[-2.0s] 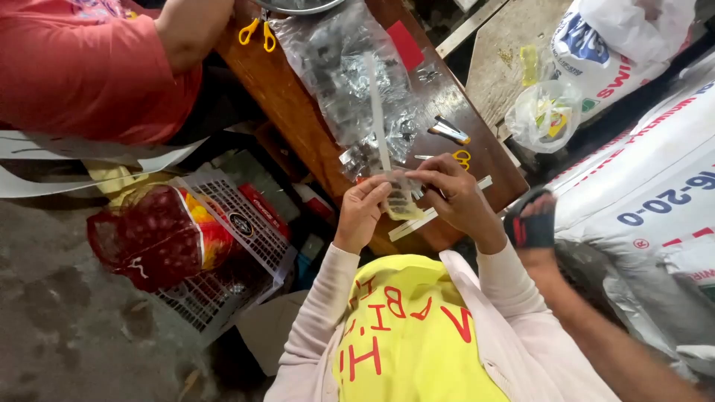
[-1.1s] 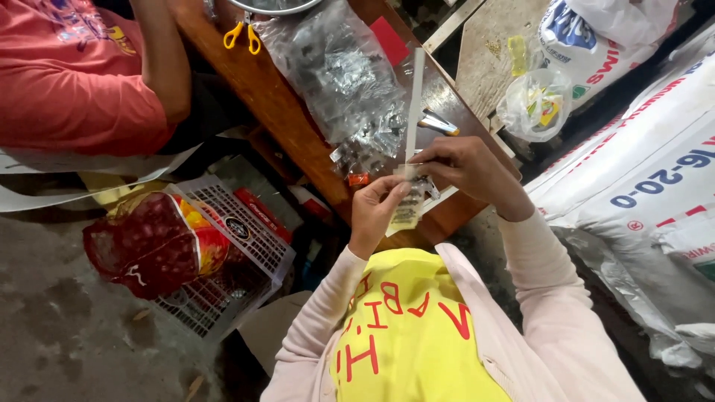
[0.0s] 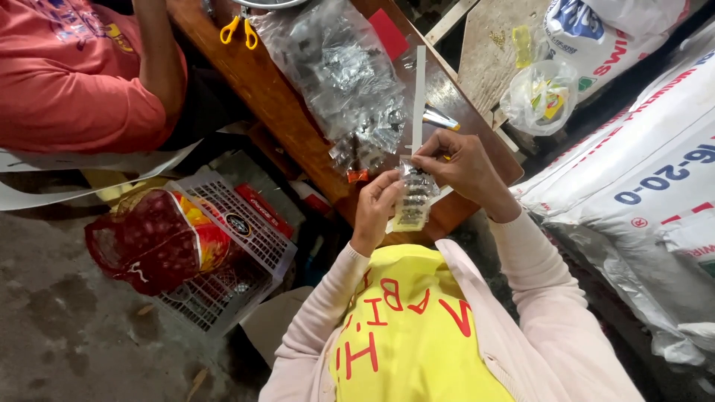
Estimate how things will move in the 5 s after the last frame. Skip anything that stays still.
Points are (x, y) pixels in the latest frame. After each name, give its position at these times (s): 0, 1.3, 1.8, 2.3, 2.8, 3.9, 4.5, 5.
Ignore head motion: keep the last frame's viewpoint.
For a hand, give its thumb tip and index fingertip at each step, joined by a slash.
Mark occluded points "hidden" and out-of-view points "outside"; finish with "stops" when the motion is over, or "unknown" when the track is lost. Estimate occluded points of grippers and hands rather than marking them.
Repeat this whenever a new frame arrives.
white paper strip with attached sachets: (416, 184) (407, 179) (379, 175) (380, 174) (399, 177) (414, 182) (387, 177) (267, 191)
purple stapler: hidden hidden (426, 171) (427, 168) (438, 164) (422, 185) (424, 170) (400, 165)
left hand: (403, 182)/(411, 174) (410, 178)/(411, 177) (377, 164)/(377, 161) (380, 155)/(379, 155) (402, 179)/(405, 175) (403, 191)/(407, 181) (392, 185)/(392, 177) (256, 188)/(260, 185)
right hand: (415, 161)/(416, 156) (423, 164)/(421, 155) (415, 187)/(429, 156) (423, 177)/(432, 156) (442, 178)/(430, 147) (409, 197)/(409, 178) (410, 185)/(416, 160) (392, 172)/(397, 154)

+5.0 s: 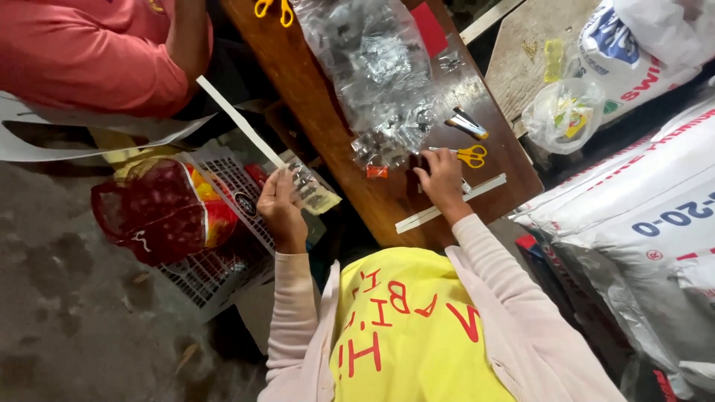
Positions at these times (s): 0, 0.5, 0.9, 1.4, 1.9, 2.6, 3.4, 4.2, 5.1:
white paper strip with attached sachets: (293, 175) (297, 182) (316, 176) (394, 165) (408, 165) (414, 176) (438, 178) (444, 185) (443, 183)
purple stapler: (421, 165) (455, 178) stops
small clear sachet with dark contents: hidden (357, 149) (378, 147) (406, 157) (415, 158) (420, 167) (444, 168) (445, 178) (444, 178)
left hand: (283, 171)/(286, 168) (289, 179)/(290, 175) (312, 176)/(316, 173) (397, 160)/(396, 166) (415, 171)/(416, 178) (418, 171)/(422, 172) (442, 170)/(444, 168) (453, 196)/(447, 171) (444, 182)/(445, 175)
right hand: (414, 171)/(423, 154) (369, 159)/(357, 140) (377, 123)/(377, 122) (422, 131)/(426, 137) (419, 161)/(435, 154) (440, 165)/(438, 152) (461, 153)/(462, 152) (448, 155)/(452, 150) (449, 168)/(449, 162)

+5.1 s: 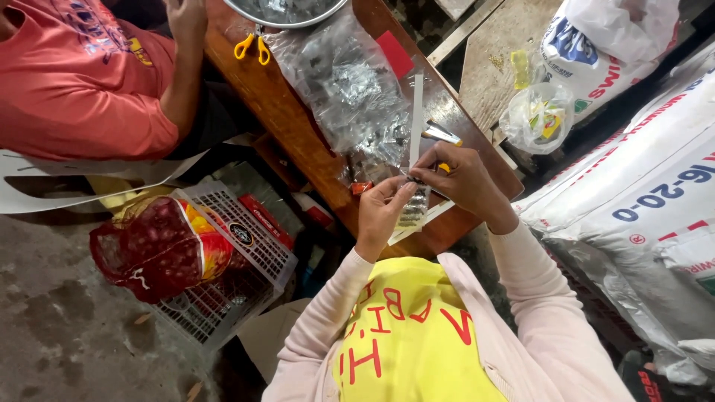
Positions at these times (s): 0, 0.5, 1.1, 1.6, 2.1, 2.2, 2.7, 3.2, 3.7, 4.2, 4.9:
white paper strip with attached sachets: (413, 186) (412, 187) (408, 186) (392, 176) (385, 166) (376, 168) (383, 191) (393, 189) (398, 191) (396, 189) (401, 186)
purple stapler: (437, 186) (437, 186) (437, 186) (437, 186) (437, 186) (437, 186) (431, 181) (437, 165) (428, 159) (454, 152) (438, 171)
left hand: (415, 186)/(415, 179) (415, 183)/(415, 183) (410, 179)/(410, 179) (392, 155)/(391, 156) (384, 152)/(381, 150) (371, 157)/(369, 156) (381, 177)/(380, 173) (391, 177)/(390, 174) (400, 181)/(399, 179) stops
right hand: (416, 172)/(415, 167) (412, 173)/(414, 166) (424, 174)/(422, 177) (428, 171)/(399, 174) (426, 186)/(408, 191) (435, 186)/(435, 177) (431, 194)/(438, 173) (423, 178)/(429, 156) (410, 174)/(415, 150) (434, 164)/(445, 143) (420, 188)/(421, 157)

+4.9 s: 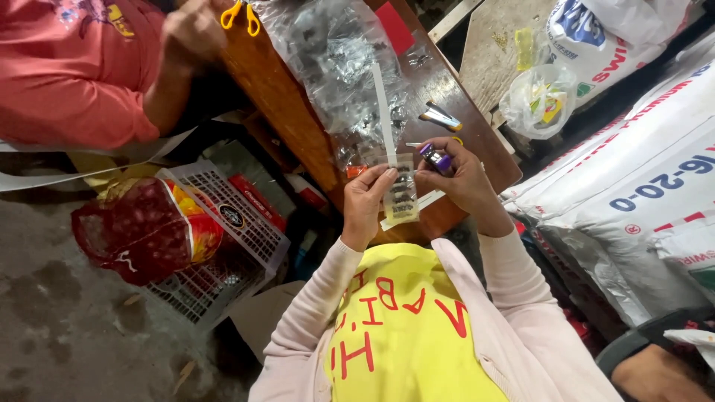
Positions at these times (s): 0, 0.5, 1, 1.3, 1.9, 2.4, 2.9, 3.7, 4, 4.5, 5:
purple stapler: (438, 160) (495, 148) (511, 216) (531, 175) (429, 165) (423, 175) (429, 161) (426, 186) (422, 190) (420, 187) (413, 179)
left hand: (394, 168)/(393, 162) (396, 168)/(395, 165) (402, 168)/(402, 163) (403, 171)/(403, 169) (396, 185)/(397, 180) (399, 190)/(398, 182) (402, 191)/(403, 181) (403, 191)/(407, 183) (402, 196)/(408, 187) (399, 195)/(407, 186) (395, 189)/(397, 178)
right hand: (418, 176)/(420, 143) (477, 158)/(488, 137) (509, 226)/(514, 210) (509, 177)/(525, 168) (430, 179)/(420, 149) (413, 196)/(405, 158) (413, 183)/(410, 146) (412, 204)/(406, 164) (408, 209)/(403, 179) (404, 204)/(406, 181) (397, 195)/(399, 172)

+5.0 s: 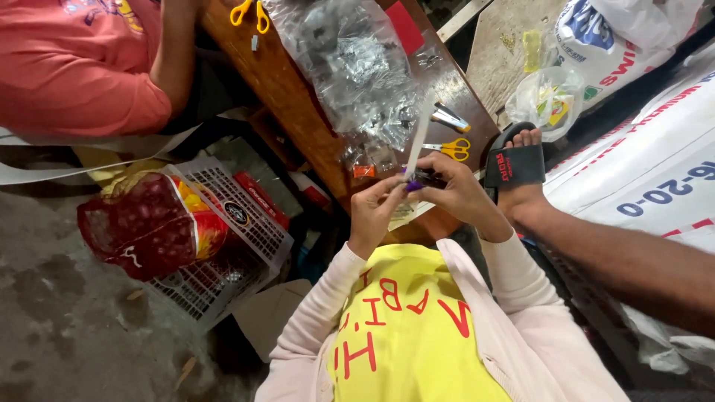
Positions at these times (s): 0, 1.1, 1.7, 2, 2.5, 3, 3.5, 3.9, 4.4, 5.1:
white paper strip with attached sachets: (409, 179) (324, 174) (378, 185) (394, 182) (404, 185) (413, 184) (418, 188) (422, 188) (423, 189) (418, 184)
purple stapler: (425, 180) (442, 169) (442, 169) (442, 169) hidden hidden hidden hidden hidden hidden
small clear sachet with dark contents: (382, 157) (374, 150) (415, 168) (403, 182) (411, 189) (417, 186) (421, 182) stops
left hand: (406, 189)/(408, 179) (320, 170)/(323, 165) (376, 187)/(379, 182) (390, 182)/(396, 176) (404, 185)/(406, 182) (417, 181)/(417, 183) (418, 185)/(419, 181) (422, 189)/(424, 180) (421, 182)/(422, 176) (415, 178)/(418, 177)
right hand: (408, 196)/(411, 173) (387, 173)/(384, 163) (406, 167)/(416, 161) (406, 180)/(415, 172) (425, 188)/(422, 177) (436, 177)/(437, 177) (427, 165)/(431, 165) (422, 169)/(428, 166) (420, 171)/(431, 166) (423, 166)/(429, 158)

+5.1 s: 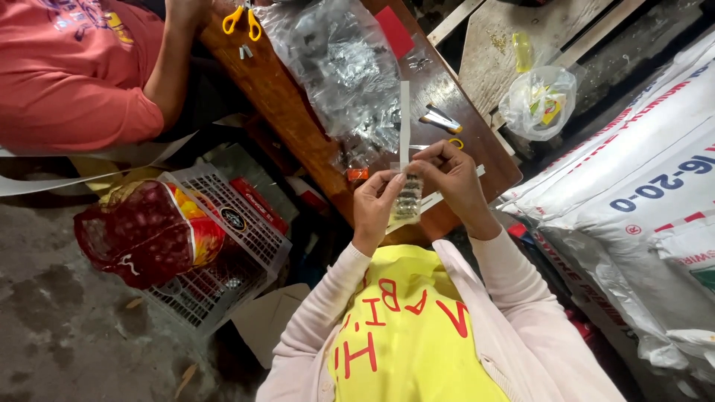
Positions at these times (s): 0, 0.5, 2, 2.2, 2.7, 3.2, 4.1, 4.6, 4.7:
purple stapler: hidden hidden (449, 151) (437, 144) (437, 147) (437, 147) (439, 155) (434, 169) (432, 176)
right hand: (411, 164)/(416, 156) (419, 161)/(420, 158) (430, 168)/(431, 142) (416, 159)/(422, 137) (414, 160)/(422, 139) (416, 161)/(423, 141) (421, 173)/(425, 147) (418, 186)/(421, 152) (416, 193)/(416, 159)

